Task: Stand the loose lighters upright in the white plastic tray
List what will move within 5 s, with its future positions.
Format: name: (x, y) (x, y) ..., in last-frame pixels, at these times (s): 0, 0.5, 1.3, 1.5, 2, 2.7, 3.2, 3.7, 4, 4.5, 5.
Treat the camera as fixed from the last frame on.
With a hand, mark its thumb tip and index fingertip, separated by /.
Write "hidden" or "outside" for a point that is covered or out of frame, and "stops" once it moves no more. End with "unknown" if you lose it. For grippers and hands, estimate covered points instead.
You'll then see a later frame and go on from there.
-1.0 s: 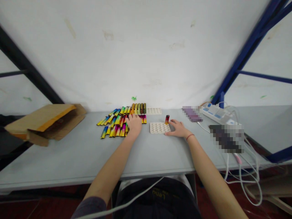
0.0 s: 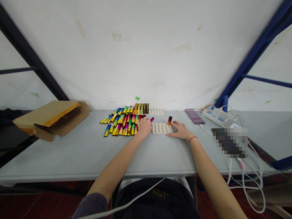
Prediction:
magenta and gold lighter: (151, 120) (149, 117) (150, 122) (148, 123) (147, 123) (147, 123) (148, 122) (152, 122) (157, 122) (165, 123) (168, 122)
left hand: (149, 122)/(150, 122) (150, 116)/(150, 117) (149, 113)/(152, 122) (146, 112)/(150, 123) (146, 116)/(148, 122) (146, 115)/(149, 123) (146, 111)/(152, 122) (155, 119)/(154, 121) (160, 120)/(160, 121) (166, 124)/(167, 124) (159, 121)/(160, 118)

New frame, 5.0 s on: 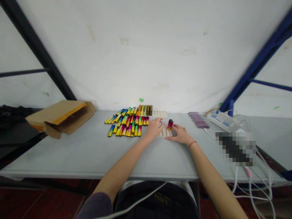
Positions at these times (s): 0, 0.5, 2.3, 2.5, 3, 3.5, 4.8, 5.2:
magenta and gold lighter: (147, 120) (153, 123) hidden (157, 122) (172, 126) stops
left hand: (162, 124)/(163, 121) (152, 124)/(153, 123) unknown

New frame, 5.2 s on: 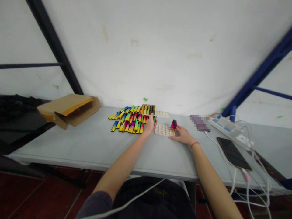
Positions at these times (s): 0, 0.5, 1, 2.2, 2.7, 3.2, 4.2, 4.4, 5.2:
green and gold lighter: (155, 119) hidden hidden (174, 129) stops
red and gold lighter: (142, 128) (142, 128) (142, 128) (142, 128) (142, 128) (149, 128) (154, 123) (153, 122) (164, 126)

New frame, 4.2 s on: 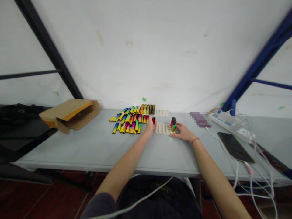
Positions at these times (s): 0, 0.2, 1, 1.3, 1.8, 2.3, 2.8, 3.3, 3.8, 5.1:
red and gold lighter: (154, 122) (153, 121) (165, 124) (169, 125) (174, 129) stops
magenta and gold lighter: (148, 119) (148, 119) (148, 119) (148, 119) (148, 119) (148, 119) (151, 121) (154, 123) (154, 118) (154, 120)

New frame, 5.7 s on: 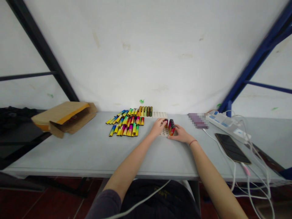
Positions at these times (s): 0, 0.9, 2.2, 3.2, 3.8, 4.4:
red and gold lighter: (142, 121) hidden (152, 119) (151, 120) (159, 122) (166, 125)
left hand: (166, 121)/(168, 120) (147, 123)/(149, 122) (152, 113)/(153, 117) (147, 114)/(151, 120) unknown

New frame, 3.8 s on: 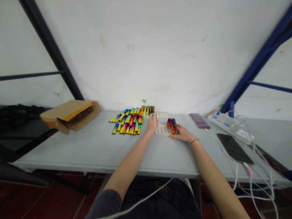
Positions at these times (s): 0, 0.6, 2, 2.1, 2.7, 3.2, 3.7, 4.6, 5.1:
red and gold lighter: (160, 122) (168, 124) stops
green and gold lighter: hidden hidden hidden hidden (133, 118) (139, 112) (149, 115) (152, 121) (152, 120)

